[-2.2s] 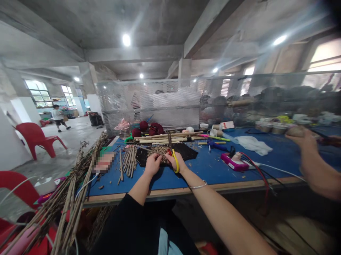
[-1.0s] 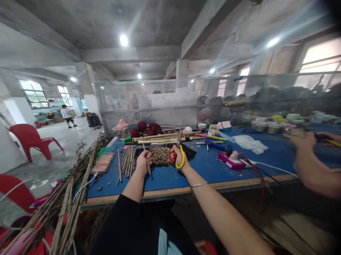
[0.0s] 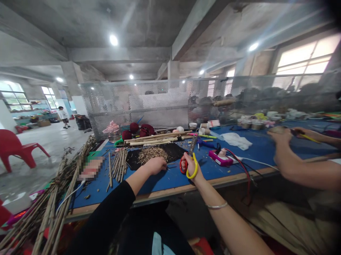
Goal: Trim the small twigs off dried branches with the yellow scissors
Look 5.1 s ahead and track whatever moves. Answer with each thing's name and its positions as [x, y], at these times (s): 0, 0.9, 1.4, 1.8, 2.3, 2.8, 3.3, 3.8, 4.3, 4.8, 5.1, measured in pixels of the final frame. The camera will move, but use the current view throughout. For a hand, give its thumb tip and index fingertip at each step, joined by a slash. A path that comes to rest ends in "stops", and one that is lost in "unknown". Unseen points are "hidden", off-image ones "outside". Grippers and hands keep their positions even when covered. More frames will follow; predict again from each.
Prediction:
yellow and red scissors: [191, 158] [191, 159] [191, 159] [176, 150] [158, 156] [157, 155] stops
short dried branch: [166, 167] [166, 169] [124, 164] [144, 160] [147, 165] [153, 168] [153, 168] [153, 168] [154, 167] [152, 168] [152, 169]
left hand: [165, 169]/[166, 170] [166, 169]/[163, 170] [130, 154]/[128, 154] [146, 148]/[146, 150] [148, 152]/[149, 153] [152, 155]/[154, 153] stops
right hand: [185, 153]/[184, 160] [186, 153]/[184, 160] [185, 153]/[183, 160] [169, 149]/[173, 154] [154, 160]/[162, 154] [153, 160]/[159, 156] [153, 160]/[159, 157] [153, 159]/[158, 161] [150, 157]/[156, 155] [152, 158]/[158, 159] [152, 158]/[158, 160]

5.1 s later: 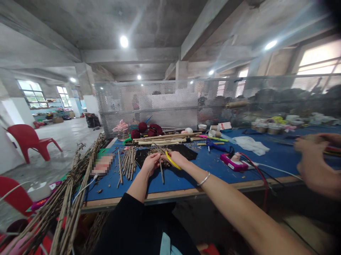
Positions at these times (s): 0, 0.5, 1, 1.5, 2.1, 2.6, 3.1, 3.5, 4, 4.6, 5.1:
right hand: [161, 158]/[166, 160] [161, 160]/[168, 153] [161, 160]/[168, 158] [162, 158]/[170, 161] [159, 159]/[163, 156] [160, 157]/[165, 162] [161, 159]/[167, 162] [161, 162]/[168, 156] [160, 162]/[167, 160] [170, 160]/[171, 156] [170, 161]/[172, 158]

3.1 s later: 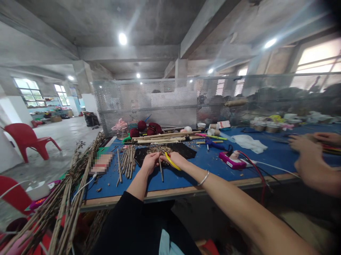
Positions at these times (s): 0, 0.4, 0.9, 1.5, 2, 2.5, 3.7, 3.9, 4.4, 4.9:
right hand: [160, 158]/[166, 161] [160, 161]/[167, 154] [159, 160]/[167, 159] [169, 158]/[170, 155] [169, 160]/[171, 156] [164, 162]/[169, 155] [162, 160]/[168, 157] [162, 160]/[168, 158] [162, 161]/[168, 155] [162, 160]/[168, 154]

